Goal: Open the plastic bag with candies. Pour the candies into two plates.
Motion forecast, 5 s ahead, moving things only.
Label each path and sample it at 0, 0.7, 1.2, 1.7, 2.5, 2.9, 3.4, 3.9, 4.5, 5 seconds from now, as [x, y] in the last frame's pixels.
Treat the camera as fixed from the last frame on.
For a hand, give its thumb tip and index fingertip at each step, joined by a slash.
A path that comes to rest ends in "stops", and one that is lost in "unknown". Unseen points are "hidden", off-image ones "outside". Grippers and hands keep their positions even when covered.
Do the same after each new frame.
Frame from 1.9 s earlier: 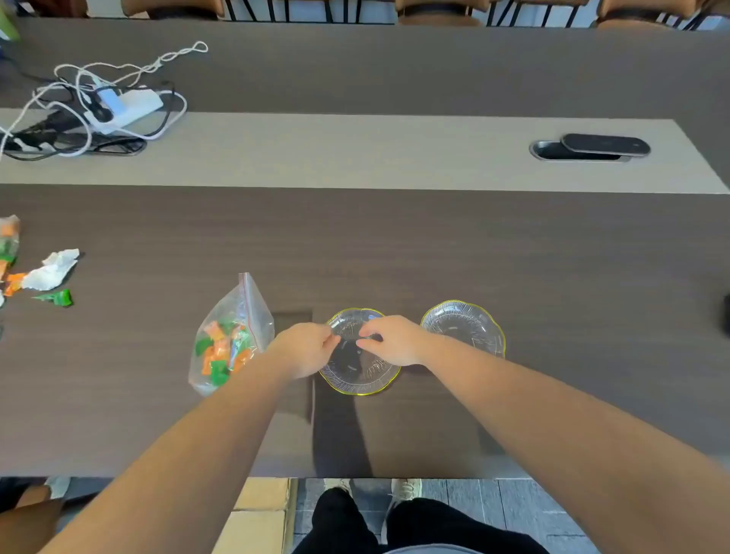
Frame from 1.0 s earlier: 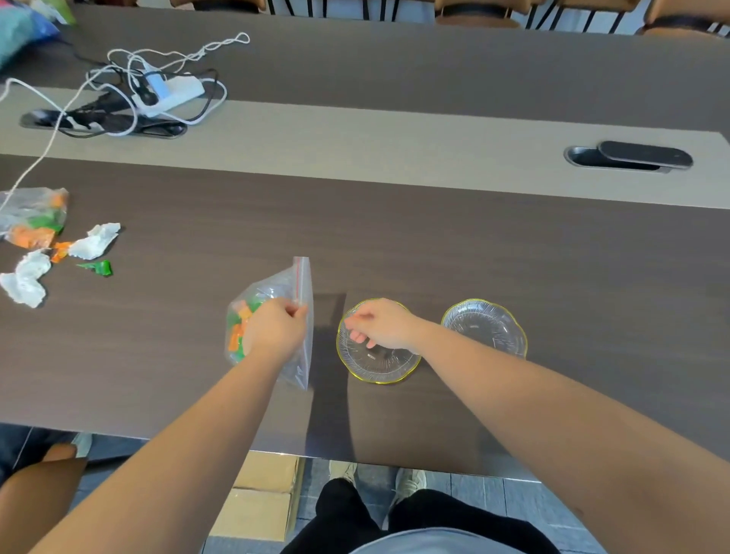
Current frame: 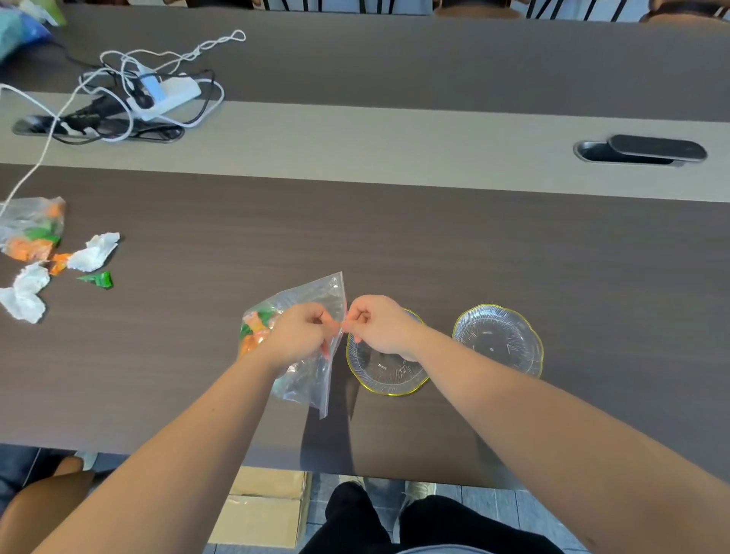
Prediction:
clear plastic zip bag: [299, 345] [303, 344] [314, 335] [313, 341] [300, 324] [304, 308] [357, 241] [450, 280] [443, 328] [440, 319]
left hand: [334, 328]/[333, 334] [345, 324]/[334, 327] [354, 318]/[348, 325] [342, 321]/[348, 335] [273, 273]/[274, 259] [266, 250]/[269, 256] [303, 199]/[313, 209] [399, 217]/[409, 222] [361, 326]/[370, 329] [362, 329]/[377, 324]
right hand: [342, 323]/[347, 328] [347, 324]/[349, 325] [360, 315]/[359, 323] [353, 322]/[356, 325] [386, 291]/[379, 282] [374, 281]/[367, 281] [412, 272]/[395, 283] [454, 296]/[435, 304] [487, 317]/[498, 303] [464, 302]/[478, 285]

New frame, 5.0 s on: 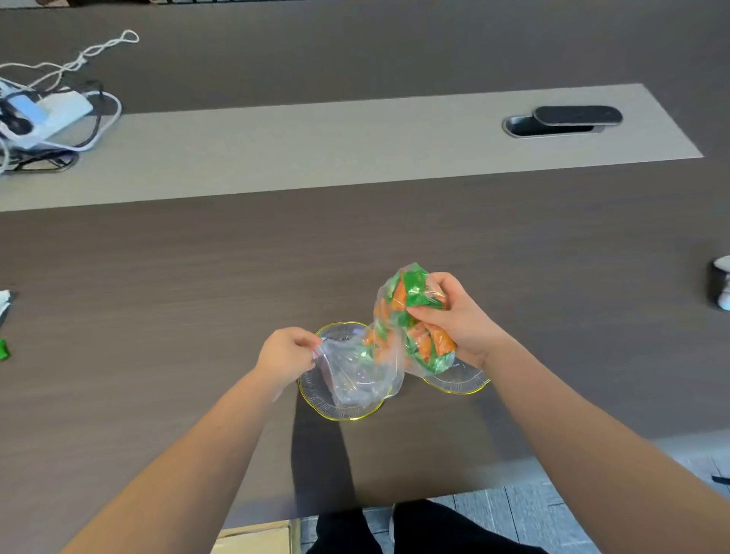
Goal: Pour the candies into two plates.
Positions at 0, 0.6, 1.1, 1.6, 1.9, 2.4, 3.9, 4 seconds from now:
clear plastic zip bag: [388, 334] [373, 325] [372, 313] [370, 306] [365, 304] [359, 311] [488, 296] [496, 291]
left hand: [309, 356]/[324, 348] [300, 349]/[307, 358] [297, 355]/[298, 348] [289, 355]/[292, 350] [279, 359]/[284, 352] [277, 362]/[277, 357] [408, 320]/[407, 300] [434, 306]/[427, 271]
right hand: [409, 312]/[420, 292] [394, 305]/[413, 299] [391, 295]/[409, 280] [401, 284]/[418, 273] [396, 282]/[420, 271] [384, 293]/[416, 281] [516, 287]/[545, 269] [513, 288]/[540, 268]

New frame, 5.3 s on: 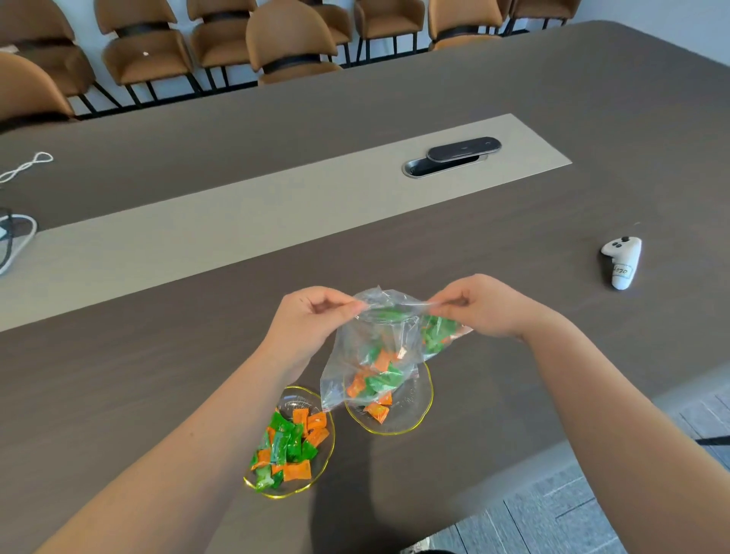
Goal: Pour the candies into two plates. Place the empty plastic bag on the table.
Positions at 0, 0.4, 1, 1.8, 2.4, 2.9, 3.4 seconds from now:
clear plastic zip bag: [383, 340] [383, 323] [379, 326] [274, 336] [213, 444] [218, 482] [202, 465]
left hand: [362, 308]/[363, 305] [349, 306]/[350, 305] [327, 301]/[326, 298] [148, 328]/[140, 329] [70, 470]/[59, 456] [80, 477]/[73, 470] [138, 416]/[147, 422]
right hand: [431, 307]/[422, 309] [429, 289]/[424, 292] [425, 282]/[418, 288] [271, 327]/[265, 310] [152, 394]/[162, 395] [186, 407]/[201, 416] [256, 356]/[260, 365]

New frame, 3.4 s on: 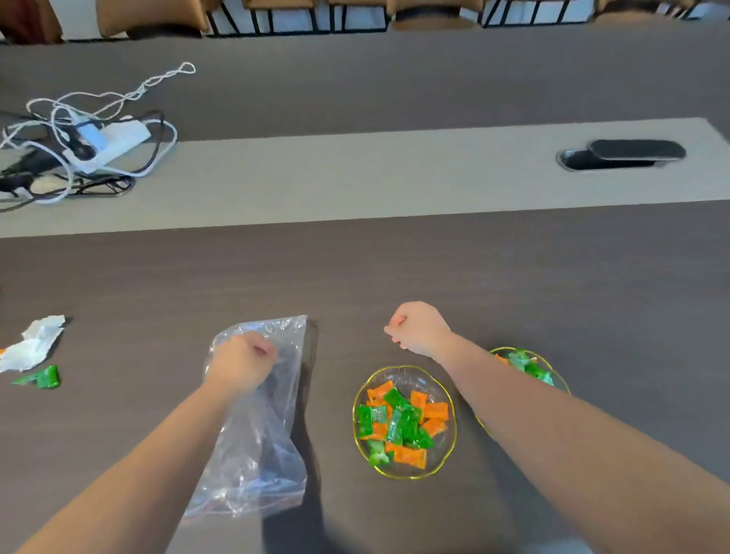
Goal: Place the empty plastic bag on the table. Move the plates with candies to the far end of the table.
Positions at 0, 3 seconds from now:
right hand: [387, 326]/[392, 336] [460, 191]/[460, 189]

